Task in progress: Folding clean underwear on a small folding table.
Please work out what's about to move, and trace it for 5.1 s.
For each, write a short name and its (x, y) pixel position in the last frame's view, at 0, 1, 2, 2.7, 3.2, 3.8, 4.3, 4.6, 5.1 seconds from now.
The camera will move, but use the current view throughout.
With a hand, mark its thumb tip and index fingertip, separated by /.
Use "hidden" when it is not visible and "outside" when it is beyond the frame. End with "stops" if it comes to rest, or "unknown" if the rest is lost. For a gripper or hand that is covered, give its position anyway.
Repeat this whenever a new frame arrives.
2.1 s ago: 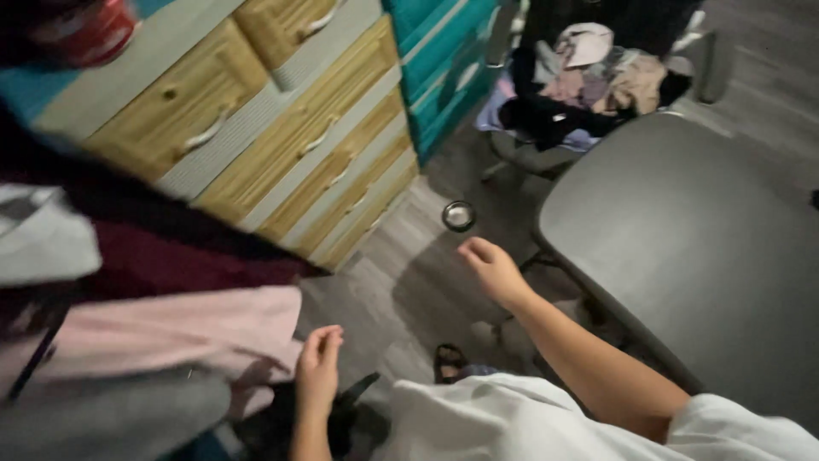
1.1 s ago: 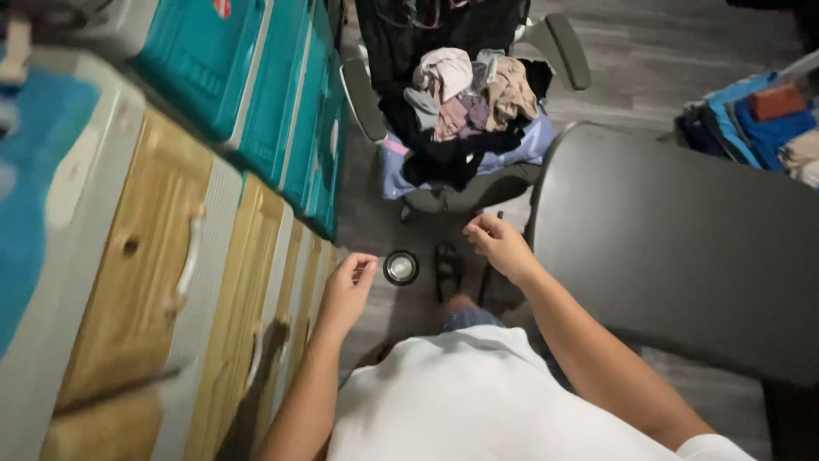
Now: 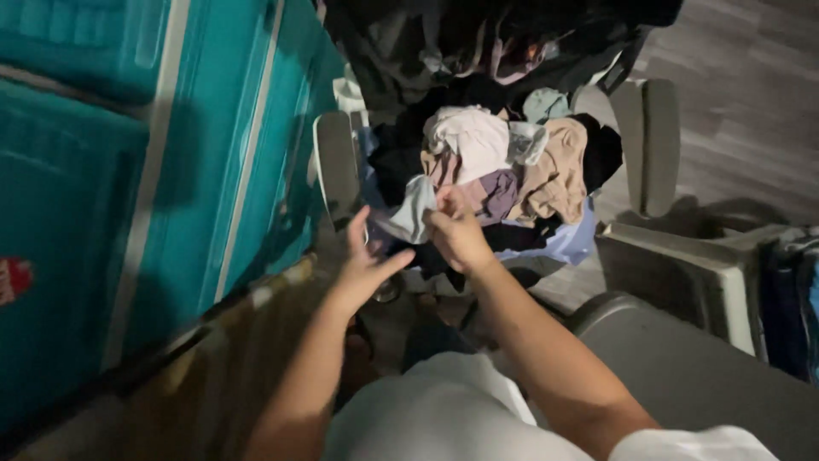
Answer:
light gray ankle sock: (411, 213) (344, 214) (351, 223) (351, 223) (351, 223) (349, 214) (262, 217) (331, 216) (350, 228)
pale blue-gray sock: (525, 141) (525, 141) (548, 189) (340, 186) (338, 176) (363, 170) (375, 160) (404, 166) (330, 188)
left hand: (407, 251)/(378, 210) (332, 227)/(305, 218) (459, 223)/(438, 183) (302, 199)/(305, 197) (325, 181)/(312, 169) (338, 215)/(321, 206) (262, 212)/(264, 207) (392, 236)/(380, 226) (328, 220)/(311, 208)
right hand: (426, 215)/(430, 201) (387, 198)/(392, 181) (577, 179)/(571, 179) (383, 173)/(389, 173) (353, 164)/(359, 163) (412, 159)/(414, 156) (431, 145)/(433, 144) (452, 152)/(452, 149) (402, 170)/(396, 162)

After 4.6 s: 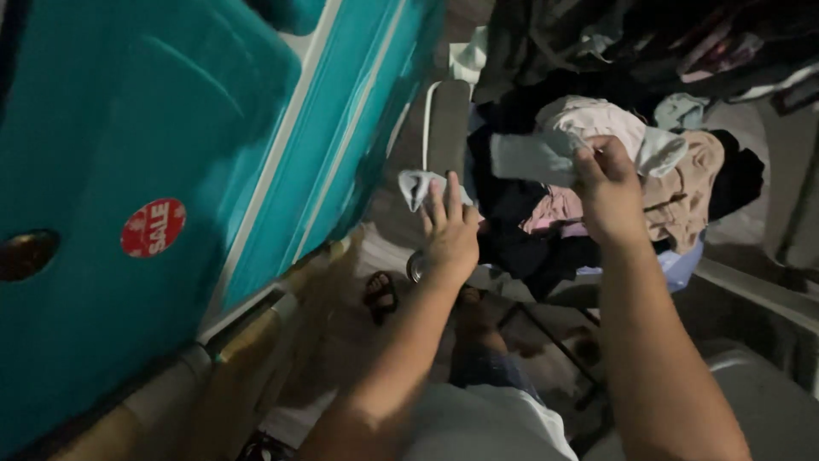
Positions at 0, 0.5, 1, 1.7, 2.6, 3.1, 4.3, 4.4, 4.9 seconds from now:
light gray ankle sock: (424, 188) (442, 205) (443, 212) hidden hidden hidden hidden hidden hidden
pale blue-gray sock: (537, 156) (491, 166) (445, 190) (470, 205) stops
purple underwear: (616, 197) (616, 197) (616, 197) (616, 197) (632, 336) outside outside outside outside
left hand: (478, 222)/(468, 209) (418, 191)/(402, 175) (419, 188)/(409, 174) (397, 184)/(373, 178) (584, 318)/(598, 292) (591, 429)/outside outside outside outside
right hand: (580, 150)/(581, 148) (543, 161)/(539, 150) (478, 200)/(476, 196) (606, 189)/(648, 196) (722, 385)/(676, 362) outside outside outside outside

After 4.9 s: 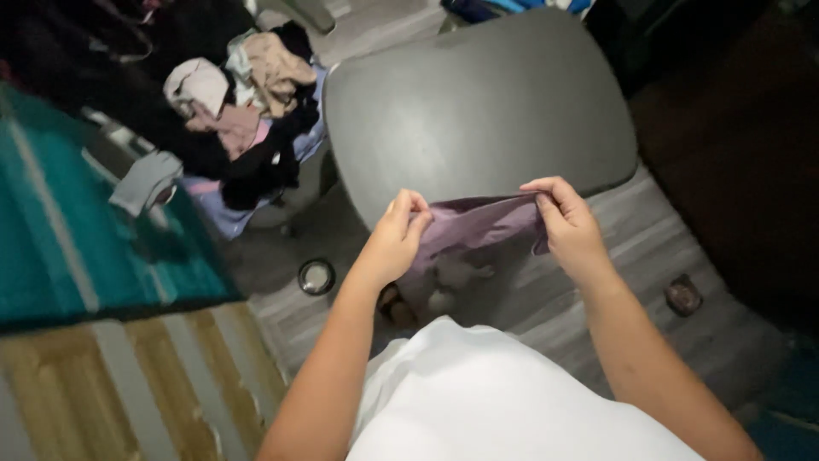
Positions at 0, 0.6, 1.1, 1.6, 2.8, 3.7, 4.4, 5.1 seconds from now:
purple underwear: (476, 225) (428, 171) (447, 169) (449, 179) (415, 163) (420, 98) (401, 119) (360, 168)
left hand: (421, 211)/(416, 206) (353, 167)/(346, 147) (326, 206)/(320, 189) (341, 198)/(353, 178) (253, 176)/(255, 163) (224, 149)/(218, 127) (213, 178)/(266, 163) (320, 121)/(351, 92)
right hand: (537, 196)/(525, 194) (465, 147)/(475, 151) (557, 75)/(551, 92) (529, 78)/(530, 88) (543, 77)/(518, 77) (583, 20)/outside outside (373, 174)/(363, 161)

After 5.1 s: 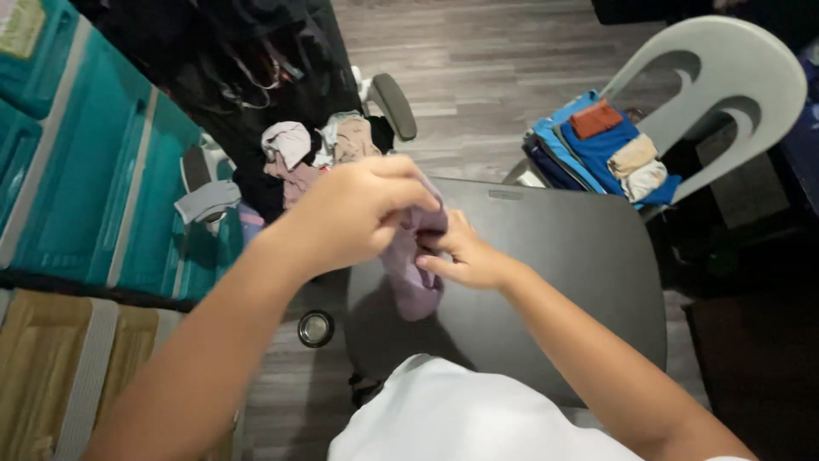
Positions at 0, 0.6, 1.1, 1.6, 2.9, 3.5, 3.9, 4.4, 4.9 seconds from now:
purple underwear: (413, 254) (370, 202) (379, 237) (442, 222) (506, 177) (517, 188) (523, 228) (485, 238) (492, 238)
left hand: (398, 216)/(430, 204) (225, 185)/(253, 179) (236, 174)/(248, 168) (270, 186)/(296, 183) (307, 164)/(292, 155) (334, 153)/(321, 129) (345, 202)/(346, 195) (391, 188)/(395, 183) (402, 200)/(400, 196)
right hand: (422, 264)/(418, 250) (497, 247)/(500, 234) (510, 293)/(500, 269) (625, 256)/(606, 247) (704, 159)/(708, 164) (729, 160)/(734, 156) (737, 222)/(729, 219) (591, 200)/(593, 198) (589, 211)/(592, 210)

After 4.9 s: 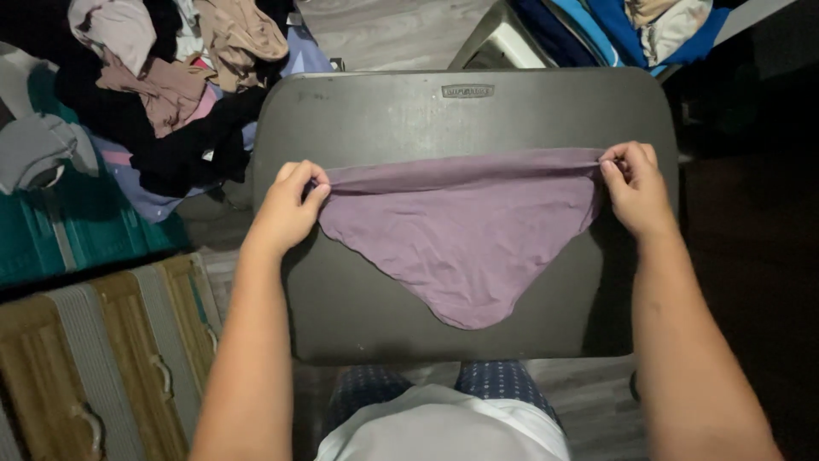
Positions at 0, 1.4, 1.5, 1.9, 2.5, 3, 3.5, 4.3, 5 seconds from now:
purple underwear: (466, 228) (467, 216) (467, 219) (463, 223) (488, 228) (492, 244) (491, 245) (494, 239) (497, 237)
left hand: (327, 187)/(322, 180) (355, 223)/(342, 196) (353, 226)/(337, 191) (354, 227)/(335, 179) (473, 266)/(477, 208) (435, 198)/(426, 173) (434, 186)/(429, 180) (464, 216)/(471, 175) (469, 231)/(474, 170)
right hand: (603, 166)/(606, 161) (426, 275)/(447, 229) (425, 283)/(450, 233) (419, 215)/(445, 168) (482, 183)/(478, 186) (498, 187)/(496, 185) (509, 177)/(518, 178) (416, 306)/(433, 321) (448, 295)/(457, 322)

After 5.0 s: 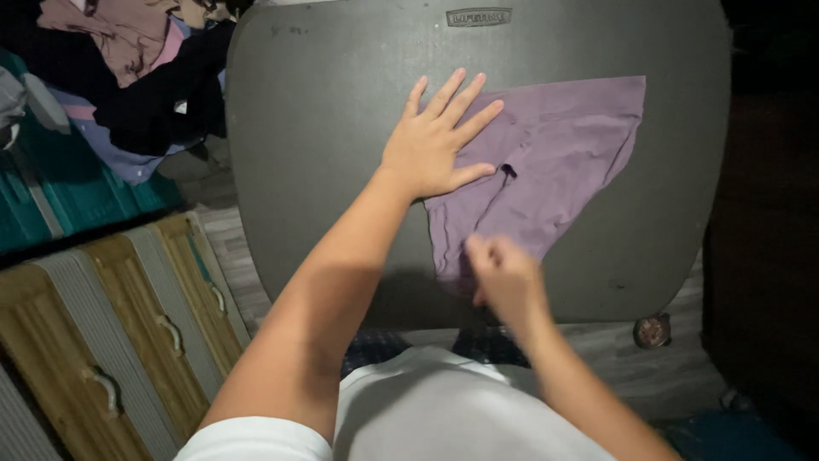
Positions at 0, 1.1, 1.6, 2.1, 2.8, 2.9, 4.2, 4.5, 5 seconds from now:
purple underwear: (522, 177) (507, 182) (502, 184) (502, 187) (517, 184) (518, 184) (468, 194) stops
left hand: (492, 171)/(499, 104) (441, 120)/(443, 103) (435, 116)/(432, 112) (482, 156)/(493, 117) (497, 207)/(509, 136) (497, 208)/(509, 135) (429, 132)/(410, 105) (420, 128)/(410, 103) (428, 133)/(419, 113)
right hand: (469, 240)/(477, 267) (523, 111)/(516, 104) (514, 113)/(524, 115) (509, 115)/(539, 99) (451, 291)/(441, 278) (452, 301)/(442, 287) (435, 186)/(427, 152) (420, 201)/(424, 167) (492, 136)/(501, 116)

